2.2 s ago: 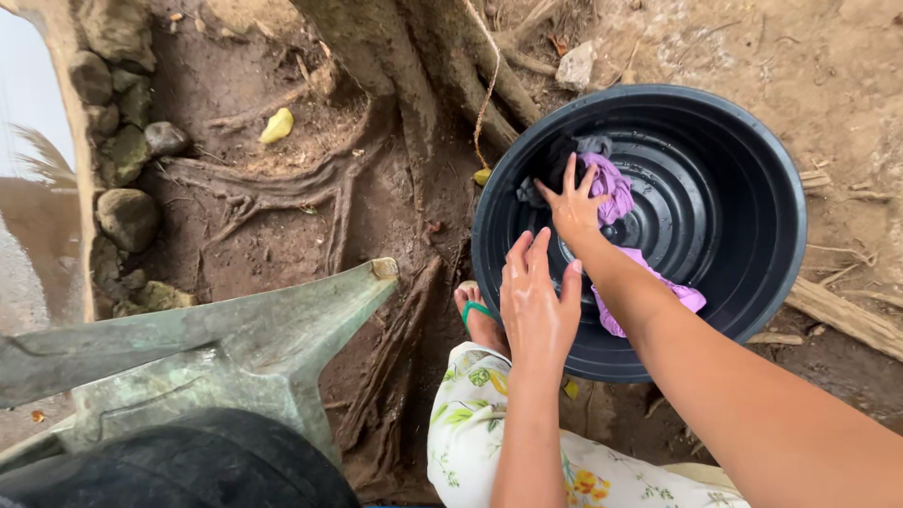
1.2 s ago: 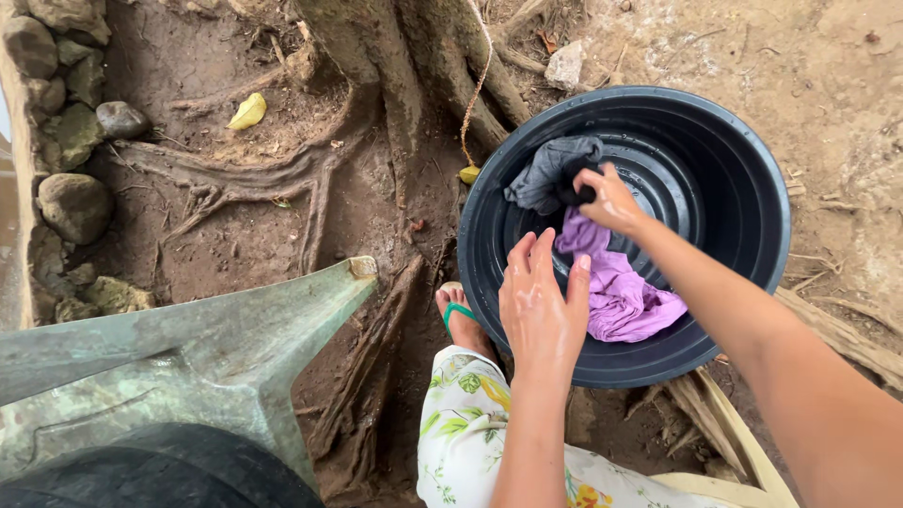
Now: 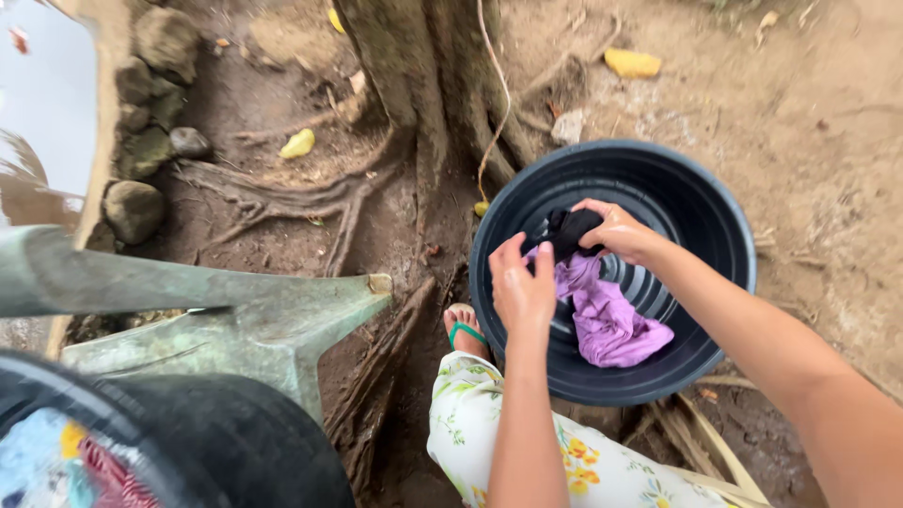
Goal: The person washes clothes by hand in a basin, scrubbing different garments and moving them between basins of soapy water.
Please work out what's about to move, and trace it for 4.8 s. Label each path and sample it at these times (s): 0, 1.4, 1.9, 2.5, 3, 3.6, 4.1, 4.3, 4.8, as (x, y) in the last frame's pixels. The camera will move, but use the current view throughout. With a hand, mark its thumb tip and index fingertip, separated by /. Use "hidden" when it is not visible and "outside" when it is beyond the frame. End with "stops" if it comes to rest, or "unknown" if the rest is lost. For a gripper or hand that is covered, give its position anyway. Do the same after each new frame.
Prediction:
black garment: (571, 231) hidden outside (208, 449) (191, 456) outside outside outside outside
lilac garment with white print: (567, 272) outside outside outside outside outside outside stops
gray garment: (536, 243) outside outside stops
left hand: (546, 247)/(521, 237) outside outside (212, 503)/(133, 491) outside (208, 498)/(145, 483) outside outside outside

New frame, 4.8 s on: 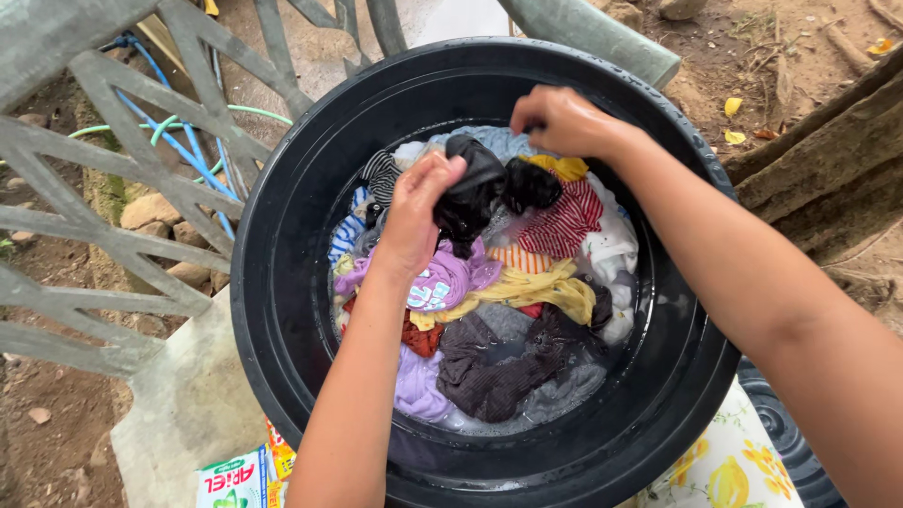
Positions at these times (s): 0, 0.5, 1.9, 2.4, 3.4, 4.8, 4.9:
black garment: (483, 188) (469, 180) (516, 272) (527, 197) (533, 202) stops
lilac garment with white print: (444, 279) (444, 279) (444, 279) (444, 279) (444, 279) (416, 290) (416, 290)
left hand: (452, 165)/(445, 179) (442, 183)/(426, 207) (527, 272)/(490, 244) (532, 281)/(492, 236) (430, 218)/(409, 200) (453, 289)/(397, 236) (460, 292)/(401, 241)
right hand: (528, 151)/(512, 134) (544, 125)/(529, 113) (487, 217)/(491, 174) (455, 202)/(440, 172) (454, 190)/(465, 154) (611, 256)/(591, 249) (602, 256)/(591, 248)

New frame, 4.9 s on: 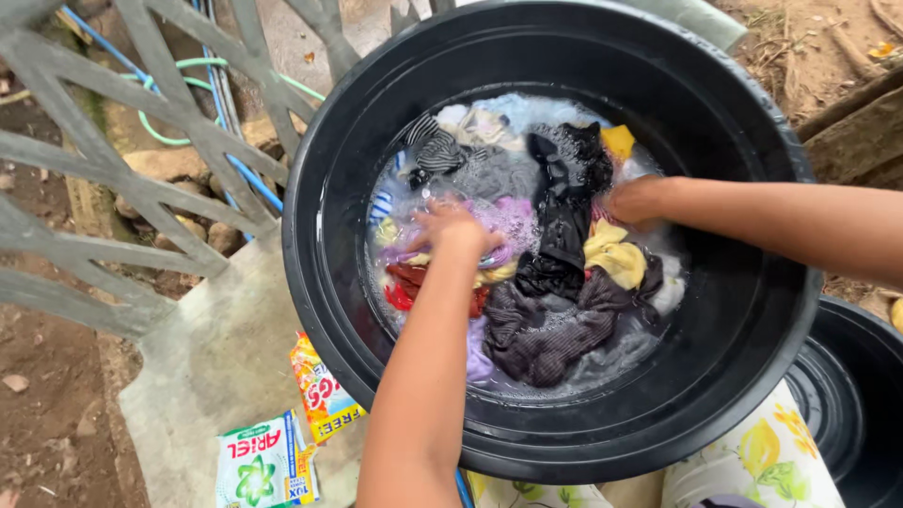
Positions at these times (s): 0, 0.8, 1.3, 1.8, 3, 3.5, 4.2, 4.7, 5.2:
pinkish-purple garment: hidden (779, 420) (779, 420) (779, 420) (854, 301) outside (572, 244) (524, 267) (526, 258)
lilac garment with white print: (487, 230) (444, 208) stops
left hand: (512, 243)/(449, 192) (525, 245)/(537, 207) (562, 227)/(541, 172) outside (871, 286)/(870, 245) outside/(815, 218) (499, 232)/(457, 198) (526, 263)/(485, 204) (529, 255)/(489, 205)
right hand: (637, 220)/(625, 212) (615, 209)/(595, 172) (780, 186)/(783, 160) (799, 265)/(805, 253) (868, 310)/(880, 299) unknown

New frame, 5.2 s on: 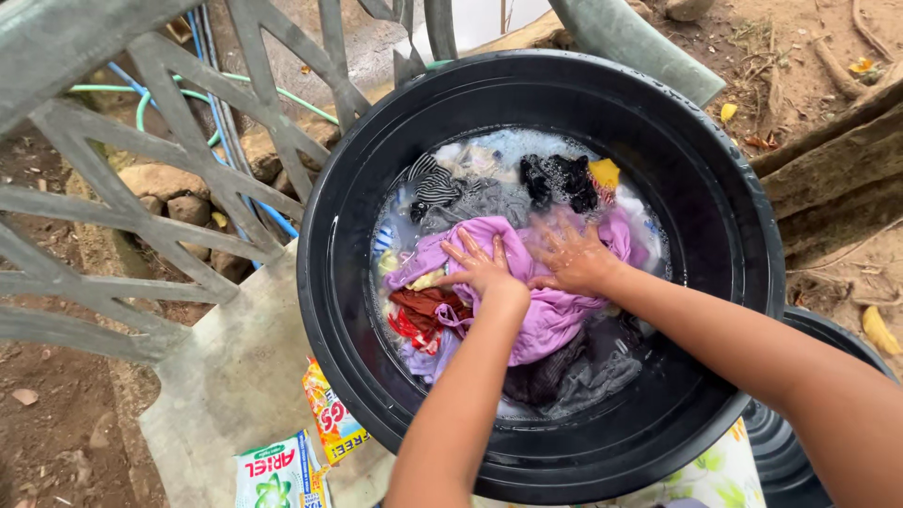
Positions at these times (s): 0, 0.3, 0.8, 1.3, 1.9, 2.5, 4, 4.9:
pinkish-purple garment: (533, 289) (538, 291) (567, 268) (570, 267) (553, 291) (555, 287) (583, 281) (579, 304)
left hand: (534, 283)/(496, 233) (539, 288)/(506, 234) (584, 322)/(541, 262) (551, 311)/(544, 273) (529, 281)/(511, 240) (519, 283)/(478, 264) (496, 235)/(489, 216) (492, 236)/(514, 233)
right hand: (531, 285)/(524, 238) (546, 274)/(536, 238) (536, 248)/(527, 233) (524, 232)/(512, 198) (531, 229)/(536, 194) (527, 232)/(525, 195) (550, 229)/(533, 199) (516, 217)/(529, 227)

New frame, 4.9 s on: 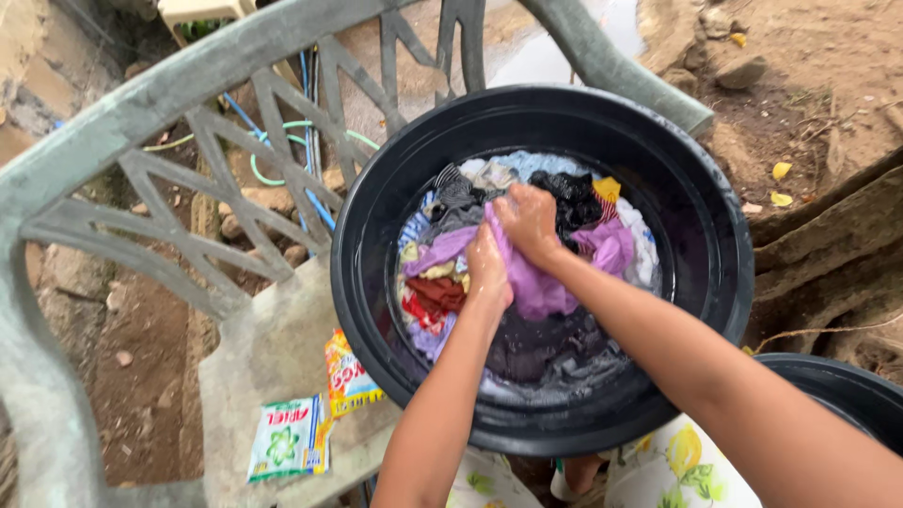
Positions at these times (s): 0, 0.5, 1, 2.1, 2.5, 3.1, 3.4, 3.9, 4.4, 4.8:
pinkish-purple garment: (536, 275) (490, 217) (451, 212) (493, 233) (492, 237) (485, 255) (485, 256) (497, 208) (482, 228) (466, 235)
left hand: (480, 226)/(501, 228) (429, 203)/(469, 201) (369, 194)/(390, 184) (458, 211)/(469, 217) (496, 260)/(486, 245) (538, 314)/(533, 294) (527, 314)/(525, 303) (442, 151)/(451, 147) (472, 223)/(488, 221) (492, 220)/(506, 216)
right hand: (492, 202)/(503, 213) (485, 190)/(494, 167) (482, 233)/(495, 215) (519, 175)/(533, 185) (522, 194)/(529, 171) (521, 259)/(513, 228) (521, 262)/(513, 227) (498, 202)/(488, 166) (431, 274)/(447, 254) (480, 236)/(487, 244)

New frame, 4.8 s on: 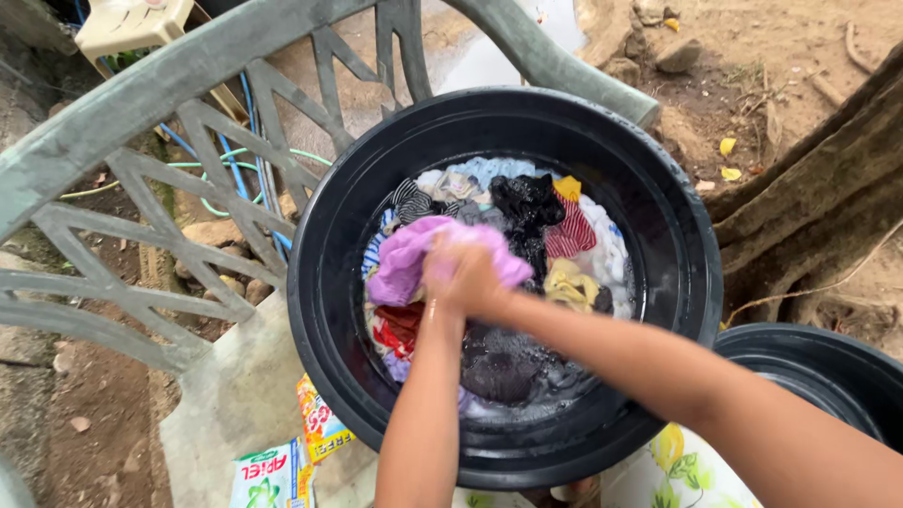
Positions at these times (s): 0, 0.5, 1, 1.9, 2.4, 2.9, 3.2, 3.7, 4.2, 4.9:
pinkish-purple garment: (423, 254) (436, 246) (429, 233) (468, 247) (469, 251) (461, 263) (454, 263) (452, 256) (465, 243) (423, 270)
left hand: (449, 232)/(463, 225) (414, 202)/(424, 203) (379, 215)/(398, 216) (439, 203)/(454, 210) (482, 268)/(474, 263) (515, 317)/(509, 292) (506, 324)/(502, 305) (502, 305)/(498, 298) (416, 176)/(428, 181) (436, 218)/(455, 215)
right hand: (437, 255)/(445, 262) (445, 188)/(457, 163) (442, 229)/(432, 210) (484, 179)/(495, 184) (526, 208)/(515, 200) (507, 239)/(514, 214) (509, 231)/(513, 208) (513, 228)/(517, 206) (449, 223)/(444, 195) (433, 220)/(442, 225)

